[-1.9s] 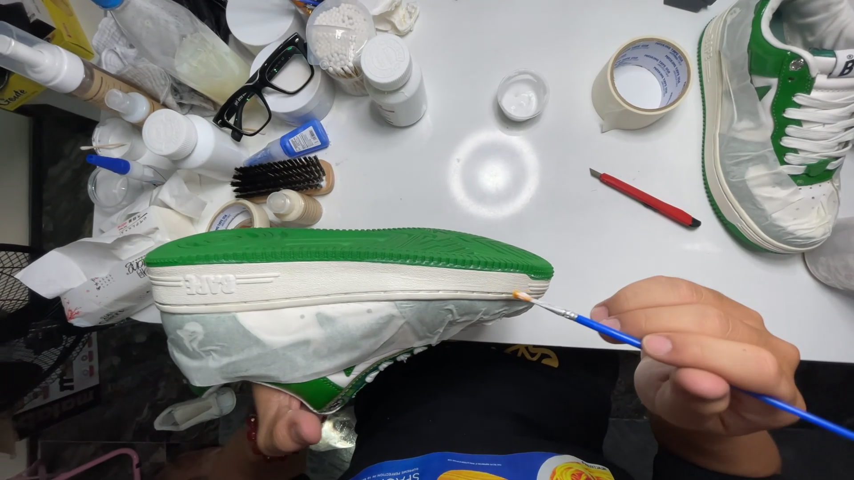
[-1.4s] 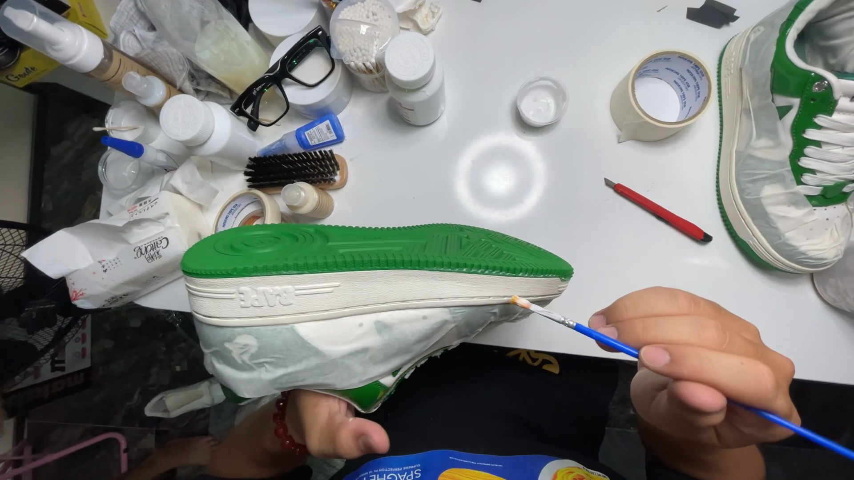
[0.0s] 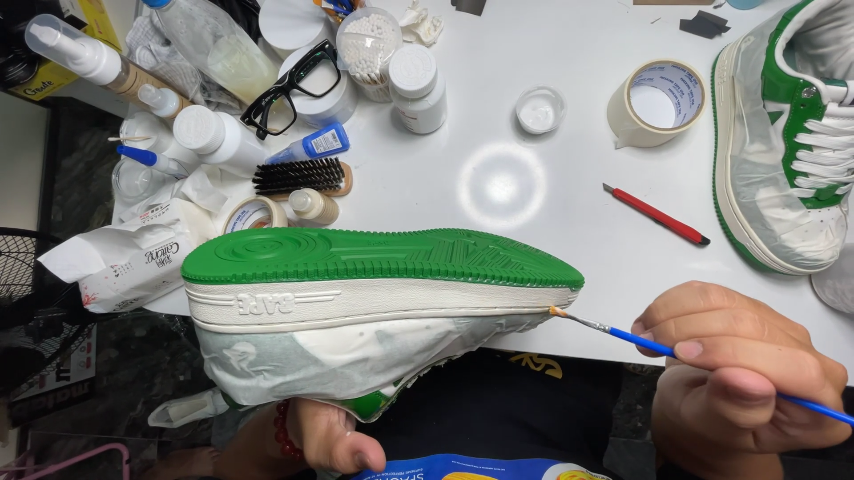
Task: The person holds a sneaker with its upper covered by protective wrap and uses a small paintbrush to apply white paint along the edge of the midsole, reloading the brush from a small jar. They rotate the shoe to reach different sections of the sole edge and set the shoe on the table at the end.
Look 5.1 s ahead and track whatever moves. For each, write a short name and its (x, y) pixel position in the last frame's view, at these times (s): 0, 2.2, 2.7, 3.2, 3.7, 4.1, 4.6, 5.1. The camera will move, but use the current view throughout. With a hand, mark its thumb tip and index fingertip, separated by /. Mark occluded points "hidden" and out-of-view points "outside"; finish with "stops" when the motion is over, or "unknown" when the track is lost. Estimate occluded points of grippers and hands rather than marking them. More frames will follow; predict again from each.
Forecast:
green and white sneaker: (374, 309) hidden (375, 303) (387, 291) (379, 290) (387, 305) (382, 304) (378, 307)
small blue paintbrush: (705, 364) (670, 382) (711, 388) (744, 401) (727, 398) (678, 367) (688, 378) (664, 394)
right hand: (760, 380)/(703, 331) (696, 436)/(668, 368) (739, 419)/(720, 360) (767, 423)/(740, 372) (795, 460)/(725, 380) (722, 392)/(700, 343) (753, 425)/(708, 364) (715, 448)/(688, 380)

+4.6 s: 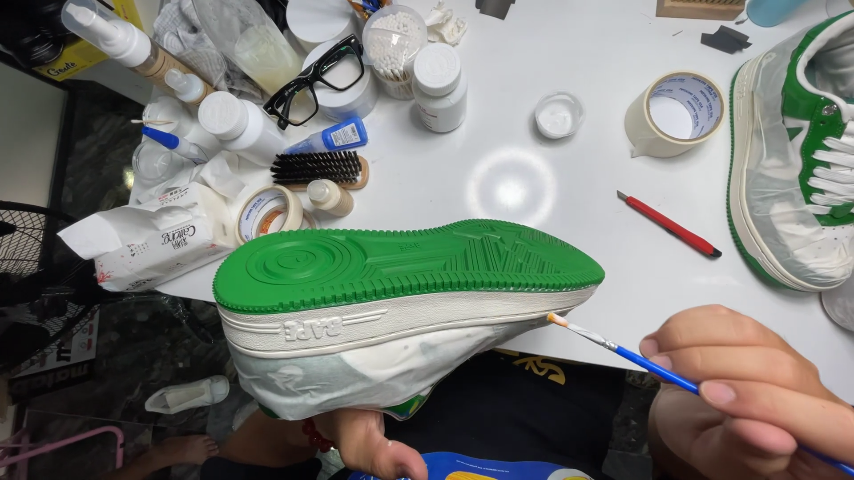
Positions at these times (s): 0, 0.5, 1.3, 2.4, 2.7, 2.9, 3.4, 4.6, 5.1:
green and white sneaker: (394, 307) (389, 309) (403, 311) (428, 314) (426, 304) (437, 305) (456, 274) (474, 258) (468, 243)
small blue paintbrush: (705, 392) (682, 404) (690, 422) outside (702, 426) outside (755, 313) (732, 207) (770, 301)
left hand: (403, 475)/(408, 335) outside/(439, 426) (454, 468)/(466, 337) (500, 473)/(520, 329) (499, 449)/(513, 314) (507, 461)/(528, 321) (373, 265)/(438, 227) (477, 341)/(504, 203) (469, 350)/(501, 241)
right hand: (771, 441)/(724, 379) (735, 459)/(706, 393) (725, 444)/(689, 378) outside/(581, 426) (728, 444)/(688, 366) outside/(612, 383) outside/(781, 281) (695, 210)/(644, 162) (708, 281)/(678, 242)

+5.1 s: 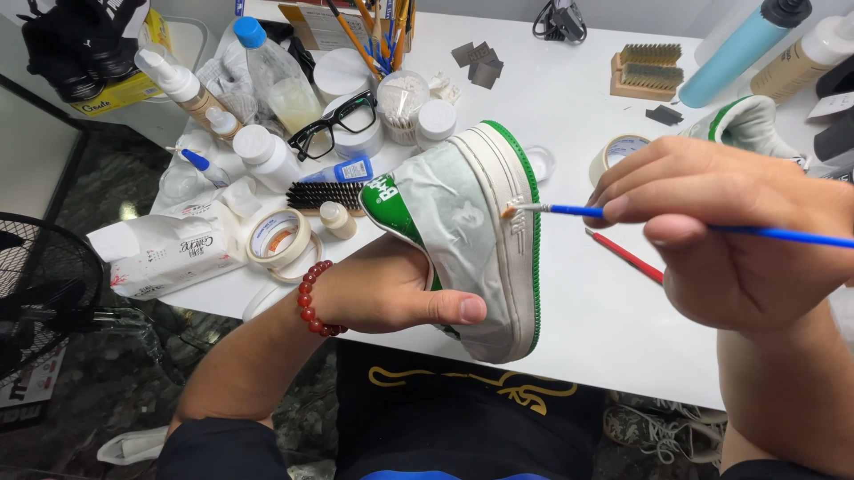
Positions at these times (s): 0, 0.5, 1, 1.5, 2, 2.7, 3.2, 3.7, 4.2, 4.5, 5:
green and white sneaker: (470, 237) (467, 235) (469, 240) (473, 255) (466, 249) (465, 236) (463, 231) (463, 230) (458, 226) (453, 225) (428, 244)
small blue paintbrush: (681, 223) (692, 270) (686, 287) (682, 317) (685, 425) (649, 453) (666, 433) (629, 433) (629, 438) (733, 397) (760, 315)
left hand: (471, 313)/(492, 247) (463, 289)/(489, 256) (430, 167)/(483, 181) (425, 140)/(475, 153) (418, 132)/(469, 157) (403, 124)/(451, 135) (400, 121)/(448, 131) (401, 120)/(450, 139) (396, 116)/(449, 135) (380, 123)/(435, 133) (423, 305)/(429, 255)
right hand: (644, 206)/(627, 200) (662, 281)/(648, 237) (635, 273)/(623, 249) (647, 301)/(629, 285) (664, 415)/(638, 367) outside/(628, 412) (651, 474)/(638, 413) (618, 473)/(618, 403) (616, 479)/(618, 411) (757, 445)/(716, 387) (837, 376)/(785, 323)

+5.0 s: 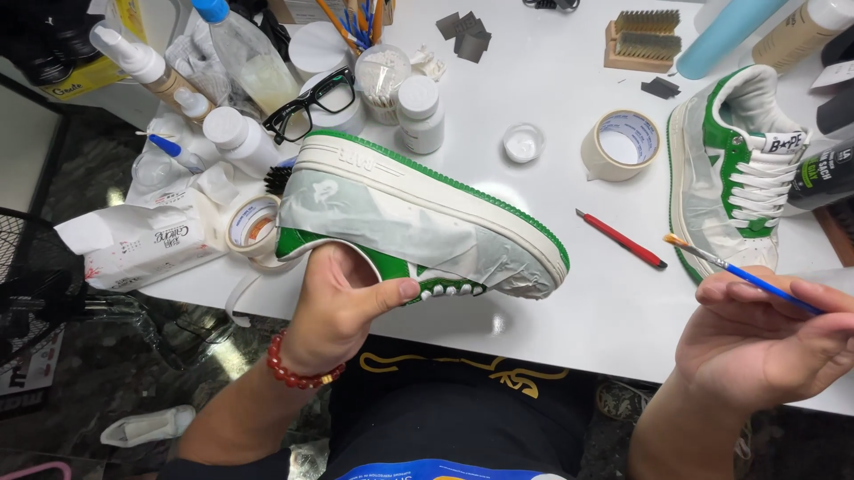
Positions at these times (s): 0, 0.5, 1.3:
green and white sneaker: (414, 224) (372, 216) (449, 247)
small blue paintbrush: (767, 287) (758, 283) (763, 315)
left hand: (410, 285)/(416, 236) (372, 256)/(367, 221) (501, 237)/(463, 218)
right hand: (849, 348)/(794, 294) (809, 340)/(770, 291) (825, 357)/(765, 316)

